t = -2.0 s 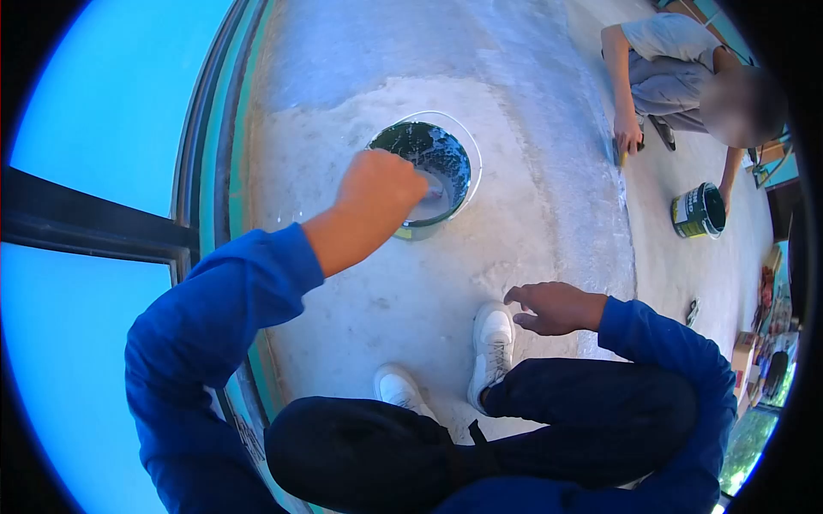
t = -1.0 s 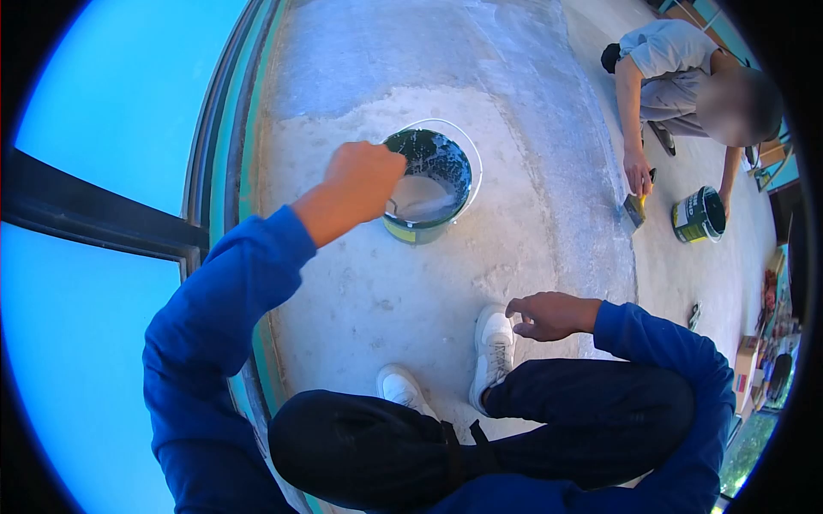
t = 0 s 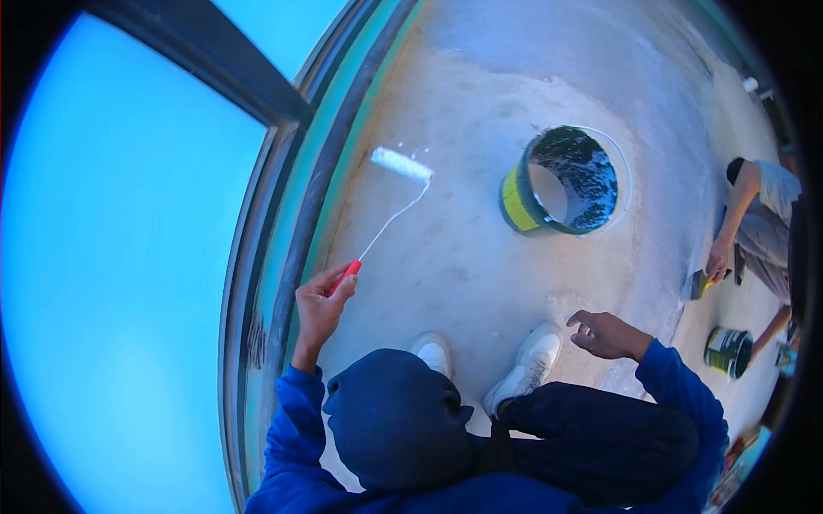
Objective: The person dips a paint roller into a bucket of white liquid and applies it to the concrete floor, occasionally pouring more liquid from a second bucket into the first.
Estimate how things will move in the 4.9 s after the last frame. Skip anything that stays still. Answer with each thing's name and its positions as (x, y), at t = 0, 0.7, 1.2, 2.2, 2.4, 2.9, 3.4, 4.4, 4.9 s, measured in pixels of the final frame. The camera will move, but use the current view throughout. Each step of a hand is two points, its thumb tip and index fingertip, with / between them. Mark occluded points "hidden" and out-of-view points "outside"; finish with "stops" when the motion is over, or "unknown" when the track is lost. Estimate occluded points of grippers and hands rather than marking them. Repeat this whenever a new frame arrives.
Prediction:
small paint roller with red handle: (396, 215) (395, 151) (372, 210) (365, 257) (360, 264) (373, 218) (356, 247) (386, 178) (392, 153)
left hand: (355, 279)/(351, 266) (380, 178)/(381, 178) (352, 254)/(353, 250) (337, 310)/(341, 303) (333, 321)/(338, 315) (351, 253)/(358, 240) (366, 227)/(368, 222) (361, 228)/(361, 219) (367, 189)/(366, 181)
right hand: (576, 339)/(574, 325) (575, 334)/(573, 321) (573, 332)/(570, 318) (571, 320)/(569, 307) (570, 326)/(569, 313) (564, 329)/(556, 313) (562, 324)/(561, 311) (568, 331)/(567, 319) (569, 332)/(569, 322)

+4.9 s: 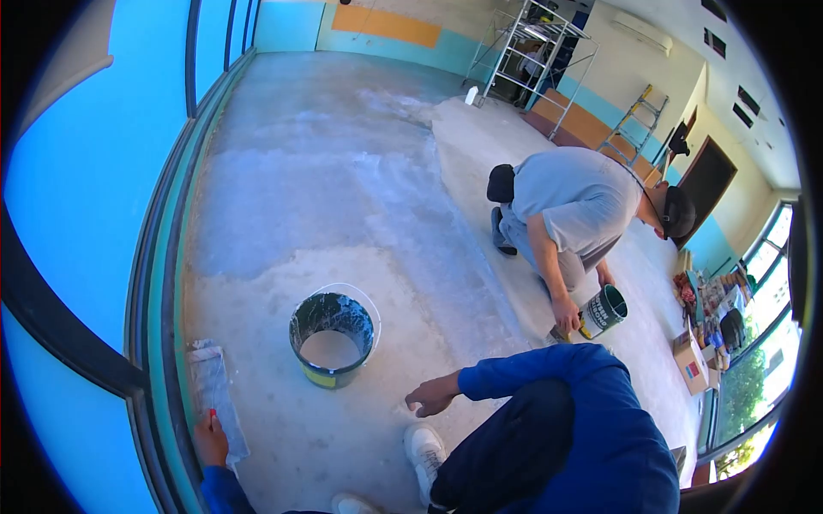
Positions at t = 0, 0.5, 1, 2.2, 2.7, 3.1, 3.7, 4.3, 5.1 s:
small paint roller with red handle: (215, 383) (214, 378) (216, 379) (214, 379) (214, 378) (214, 377) (214, 377) (214, 378) (221, 405)
left hand: (214, 417)/(210, 411) (213, 412)/(211, 407) (213, 412)/(209, 407) (214, 412)/(210, 407) (214, 412)/(210, 406) (213, 412)/(210, 407) (213, 412)/(211, 407) (213, 412)/(212, 408) (229, 451)/(225, 441)
right hand: (418, 416)/(414, 410) (421, 417)/(417, 409) (422, 417)/(418, 410) (421, 417)/(418, 409) (421, 417)/(418, 410) (465, 246)/(466, 229) (527, 149)/(545, 127) (462, 243)/(463, 226) (439, 356)/(433, 348)

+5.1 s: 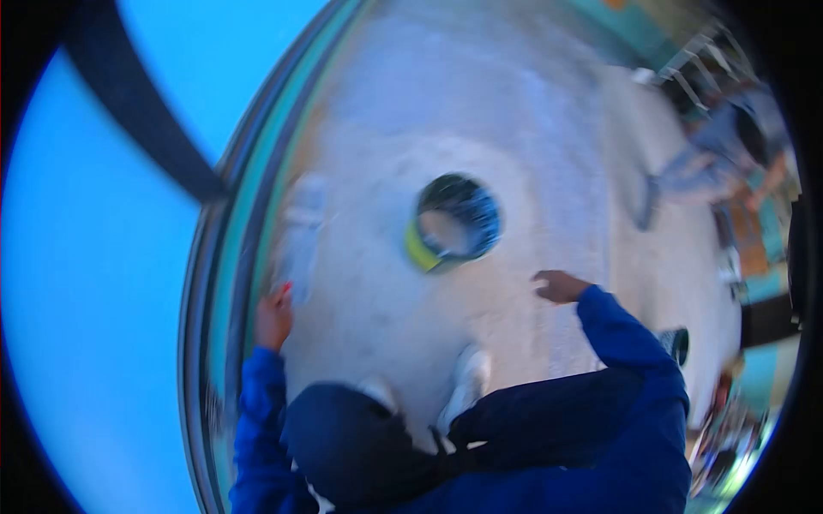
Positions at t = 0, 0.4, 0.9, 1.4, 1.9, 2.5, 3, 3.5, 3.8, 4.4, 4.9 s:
small paint roller with red handle: (301, 247) (293, 312) (318, 172) (334, 120) (310, 206) (315, 147) (319, 123) (310, 152) (310, 145) (339, 109) (322, 159)
left hand: (286, 295)/(286, 284) (282, 364)/(279, 354) (308, 198)/(306, 196) (325, 133)/(325, 137) (294, 247)/(295, 246) (302, 187)/(309, 188) (319, 139)/(323, 147) (306, 180)/(313, 189) (312, 189)/(305, 178) (332, 132)/(329, 131) (310, 195)/(309, 188)
right hand: (536, 294)/(533, 284) (524, 286)/(523, 277) (535, 297)/(533, 288) (545, 318)/(544, 309) (535, 307)/(533, 298) (534, 300)/(533, 291) (529, 303)/(528, 296) (531, 300)/(530, 292) (530, 298)/(529, 289) (531, 314)/(530, 306) (528, 298)/(526, 289)

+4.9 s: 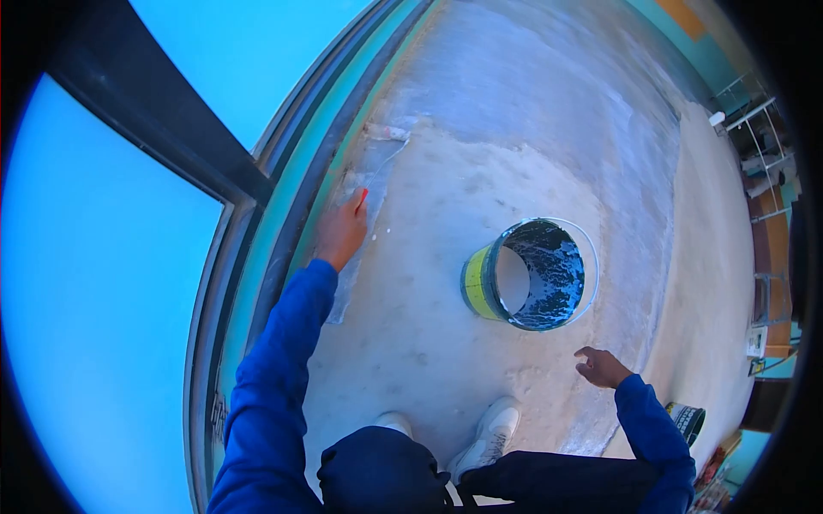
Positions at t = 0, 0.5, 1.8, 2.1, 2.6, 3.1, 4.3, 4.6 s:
small paint roller with red handle: (385, 161) (373, 178) (359, 206) (322, 323) (315, 358) (318, 357) (309, 344) (305, 333)
left hand: (364, 204)/(364, 194) (354, 224)/(353, 208) (342, 250)/(339, 234) (310, 377)/(305, 359) (305, 411)/(298, 394) (310, 412)/(302, 395) (310, 349)/(307, 333) (310, 343)/(308, 328)
right hand: (579, 368)/(579, 355) (575, 368)/(575, 355) (575, 359)/(575, 346) (570, 354)/(568, 341) (571, 353)/(569, 341) (571, 353)/(569, 341) (568, 353)/(568, 339) (563, 355)/(562, 342)

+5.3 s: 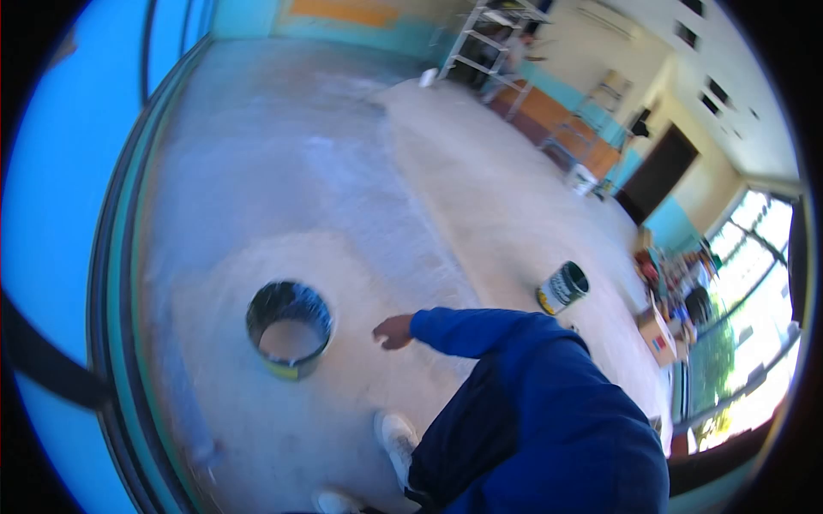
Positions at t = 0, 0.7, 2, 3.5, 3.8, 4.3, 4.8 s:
small paint roller with red handle: (206, 465) (222, 513) (160, 294) (216, 476) (242, 510) (180, 398) (160, 261)
left hand: (209, 480)/(204, 472) outside (163, 323)/(161, 323) outside outside (195, 441)/(187, 434) (161, 282)/(160, 284)
right hand: (382, 349)/(377, 341) (372, 346)/(366, 341) (409, 347)/(404, 341) (373, 344)/(368, 338) (375, 345)/(370, 340) (380, 342)/(376, 334) (405, 346)/(401, 339)

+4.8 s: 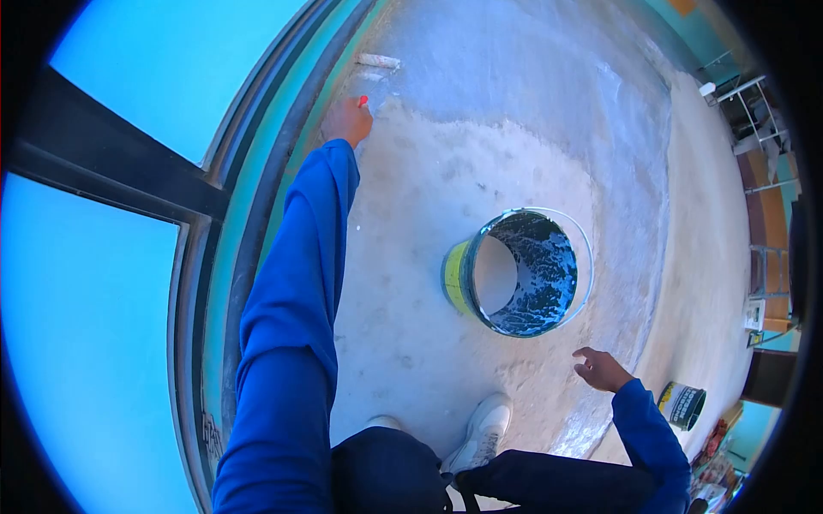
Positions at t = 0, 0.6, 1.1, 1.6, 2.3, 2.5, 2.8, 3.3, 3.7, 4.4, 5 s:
small paint roller with red handle: (377, 81) (306, 337) (309, 301) (317, 325) (343, 234) (365, 175) (352, 206) (310, 388) (299, 370) (317, 389) (388, 337)
left hand: (365, 106)/(362, 106) (295, 400)/(289, 382) (303, 354)/(300, 340) (313, 384)/(307, 365) (320, 286)/(315, 271) (341, 211)/(335, 200) (333, 258)/(331, 245) (296, 380)/(293, 364) (295, 388)/(290, 370) (289, 404)/(285, 380) (301, 433)/(303, 388)
right hand: (577, 369)/(578, 355) (560, 342)/(558, 327) (569, 347)/(567, 331) (571, 350)/(569, 336) (577, 354)/(578, 340) (585, 367)/(586, 354) (582, 363)/(583, 349) (560, 338)/(561, 325) (564, 339)/(562, 322) (572, 346)/(573, 332) (592, 361)/(595, 342)

